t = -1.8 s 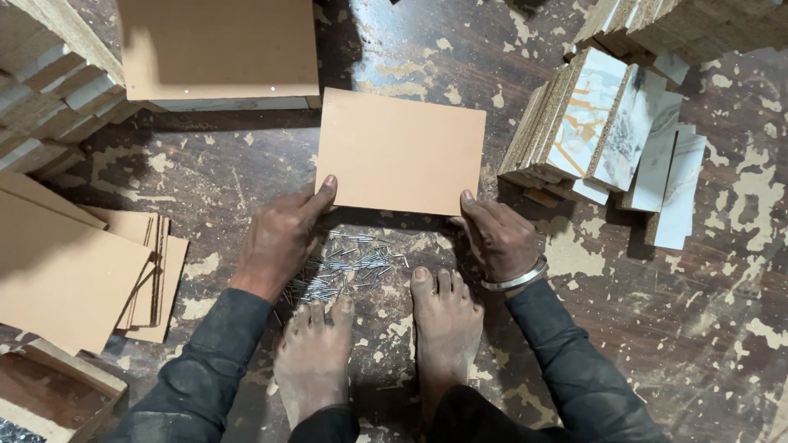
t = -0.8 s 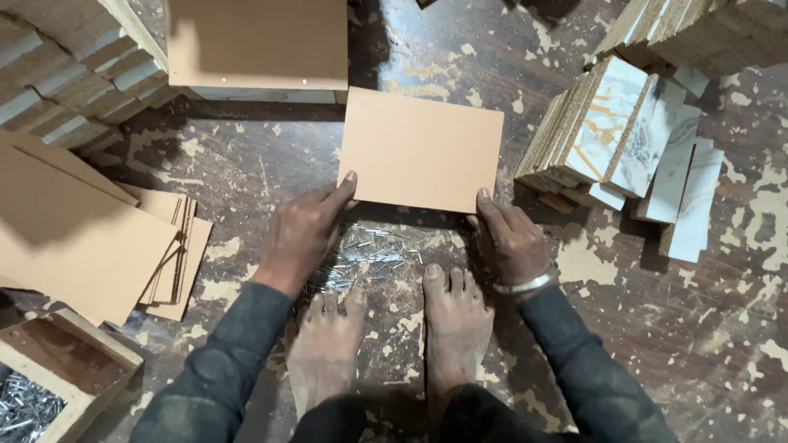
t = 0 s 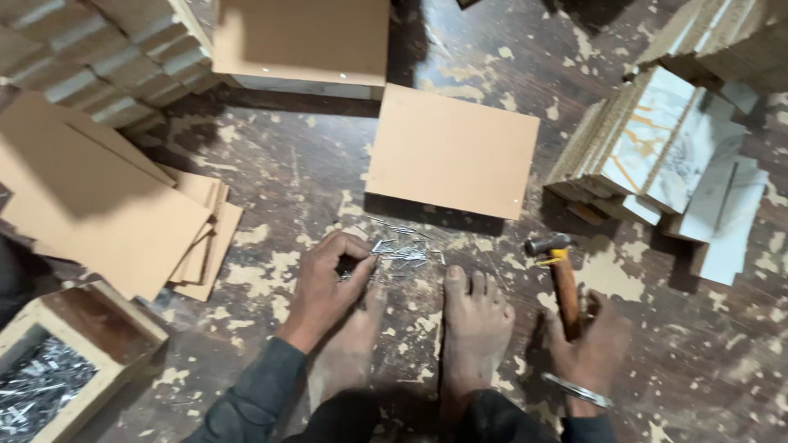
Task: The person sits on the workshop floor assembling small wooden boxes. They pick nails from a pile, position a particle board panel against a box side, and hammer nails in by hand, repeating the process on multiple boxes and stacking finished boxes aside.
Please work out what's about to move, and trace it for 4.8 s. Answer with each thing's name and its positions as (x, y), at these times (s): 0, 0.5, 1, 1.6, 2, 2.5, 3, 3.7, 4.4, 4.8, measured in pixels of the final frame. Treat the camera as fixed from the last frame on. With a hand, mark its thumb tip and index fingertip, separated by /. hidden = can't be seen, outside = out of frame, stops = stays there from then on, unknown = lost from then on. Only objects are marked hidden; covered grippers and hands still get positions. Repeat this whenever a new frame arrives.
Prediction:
wooden-handled hammer with yellow tape: (565, 295) (555, 320) (552, 320) (543, 294) (541, 288) (530, 289) (564, 293) (541, 276) (534, 288) (516, 290)
small steel nail: (374, 251) (411, 254) (427, 267) (468, 233) (495, 210) (491, 205) (498, 207) hidden hidden hidden
left hand: (371, 260)/(363, 258) (399, 261)/(396, 257) (426, 257)/(429, 257) (477, 218)/(487, 203) (483, 210)/(486, 199) (488, 209)/(489, 200) (494, 212)/(489, 196) (480, 235)/(484, 146) (380, 262)/(377, 249) (368, 253)/(366, 247)
right hand: (546, 315)/(588, 295) (551, 340)/(557, 327) (547, 349)/(526, 344) (546, 348)/(536, 345) (539, 338)/(542, 331) (540, 331)/(543, 329) (551, 331)/(549, 326) (538, 326)/(539, 317) (530, 331)/(532, 331) (517, 336)/(522, 329)

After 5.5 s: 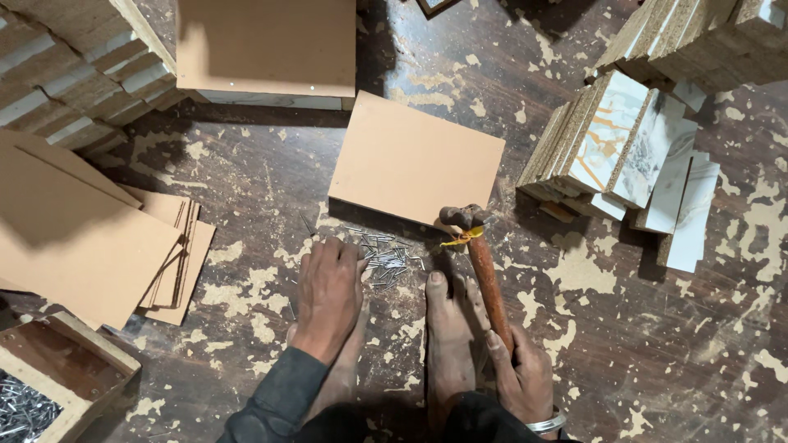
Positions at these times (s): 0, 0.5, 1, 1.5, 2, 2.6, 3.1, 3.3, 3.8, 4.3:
small box with tan panel and marble-pattern sides: (416, 162) (416, 162) (416, 163) (415, 163) (415, 161) (421, 165) (421, 166) (418, 168) (415, 169) (427, 134)
wooden-handled hammer with yellow tape: (489, 289) (480, 281) (455, 266) (452, 257) (476, 254) (433, 251) (494, 249) (523, 292) (509, 306) (509, 306)
small steel nail: hidden (371, 244) (378, 202) (375, 198) (373, 202) (372, 202) (371, 203) (371, 203) (371, 203) (350, 202)
left hand: (360, 261)/(355, 256) (367, 245)/(366, 238) (368, 204)/(367, 195) (364, 203)/(364, 193) (366, 201)/(360, 186) (354, 212)/(323, 145) (355, 208)/(326, 143) (367, 215)/(330, 153) (353, 208)/(331, 163) (276, 214)/(259, 170)
right hand: (493, 335)/(496, 328) (486, 328)/(491, 319) (469, 314)/(473, 295) (471, 309)/(478, 301) (478, 305)/(481, 299) (459, 302)/(463, 286) (499, 304)/(502, 297) (524, 332)/(516, 344) (456, 251)/(486, 208) (524, 251)/(550, 188)

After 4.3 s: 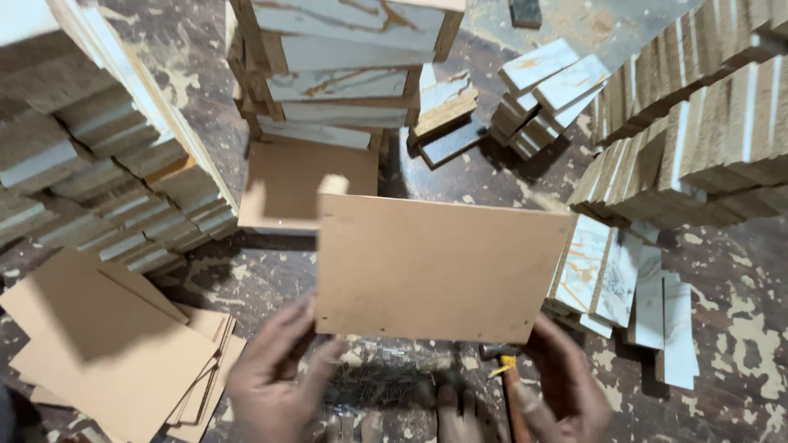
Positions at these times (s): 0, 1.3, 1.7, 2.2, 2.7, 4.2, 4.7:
small box with tan panel and marble-pattern sides: (437, 268) outside outside hidden hidden hidden hidden
thin tan rectangular panel: (105, 351) (105, 351) (105, 351) (105, 351) (105, 351) (355, 248) (358, 244)
marble-pattern particle board strip: (619, 277) (619, 277) (619, 277) (623, 274) (666, 301) (390, 316) (364, 313)
left hand: (327, 341)/(315, 304) outside (387, 341)/(383, 309) (369, 374)/(368, 347) (230, 380)/(152, 366) (354, 329)/(358, 295) (327, 316)/(319, 294)
right hand: (522, 372)/(536, 319) (520, 94)/(551, 43) (569, 324)/(624, 303) (609, 316)/(644, 304) (657, 349)/(680, 350) (417, 304)/(416, 294) (410, 306)/(404, 285)

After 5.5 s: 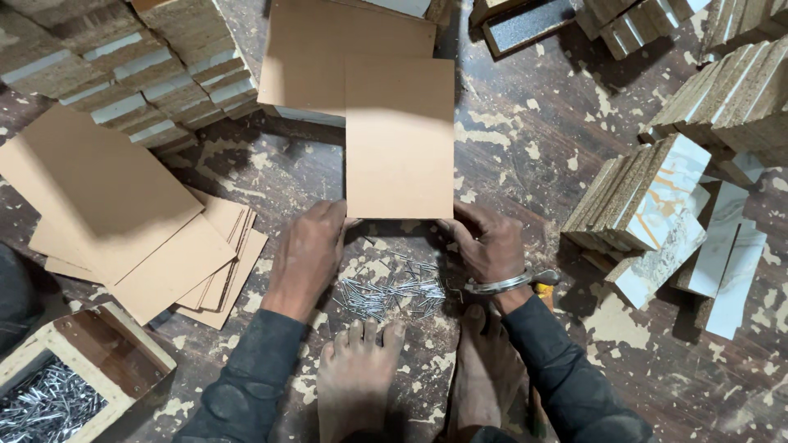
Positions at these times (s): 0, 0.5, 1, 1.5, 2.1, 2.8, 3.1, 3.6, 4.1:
wooden-handled hammer with yellow tape: (539, 351) (539, 351) (539, 351) (539, 351) (545, 348) (544, 349) (544, 348) (546, 353) (546, 335)
small steel nail: hidden hidden hidden hidden hidden (422, 285) (422, 287) (434, 255) (446, 222)
left hand: (340, 222)/(341, 212) (326, 226)/(332, 227) (331, 222)/(332, 226) (364, 260)/(344, 257) (418, 289)/(417, 284) (420, 289)/(428, 279) (414, 298)/(426, 284) (392, 266)/(399, 251) (439, 232)/(444, 218)
right hand: (448, 221)/(452, 202) (449, 220)/(457, 216) (458, 220)/(461, 220) (467, 247)/(481, 236) (547, 367)/(567, 357) (535, 371)/(562, 351) (538, 371)/(552, 352) (529, 385)/(520, 354) (530, 382)/(536, 343)

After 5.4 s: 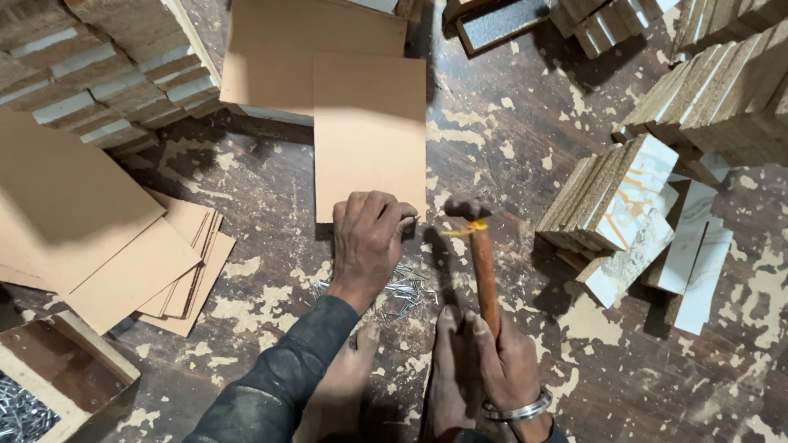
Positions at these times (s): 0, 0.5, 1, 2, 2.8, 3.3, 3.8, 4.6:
wooden-handled hammer with yellow tape: (486, 289) (499, 233) (499, 233) (499, 233) (497, 262) (483, 298) (503, 301) (479, 305)
left hand: (404, 222)/(410, 211) (337, 235)/(333, 203) (307, 226)/(327, 202) (301, 225)/(323, 205) (299, 228)/(325, 207) (302, 226)/(327, 207) (301, 231)/(321, 212) (306, 226)/(322, 208)
right hand: (479, 320)/(475, 326) (459, 258)/(470, 235) (430, 222)/(435, 219) (426, 230)/(433, 222) (492, 317)/(515, 307) (483, 369)/(479, 366) (495, 342)/(484, 344) (474, 331)/(470, 323)

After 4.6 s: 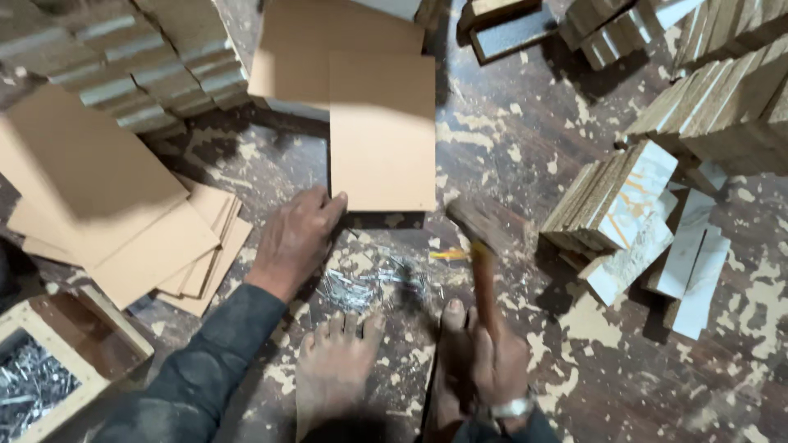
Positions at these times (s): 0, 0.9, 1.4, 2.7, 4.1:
wooden-handled hammer with yellow tape: (485, 293) (466, 295) (472, 289) (416, 272) (418, 254)
small steel nail: hidden hidden (389, 271) (349, 207) hidden
left hand: (325, 211)/(340, 195) (376, 276)/(387, 262) (388, 283)/(381, 263) (343, 209)/(342, 199) (328, 210)/(330, 190)
right hand: (480, 319)/(476, 313) (478, 337)/(475, 349) (480, 333)/(477, 343) (434, 314)/(437, 320) (436, 297)/(436, 305)

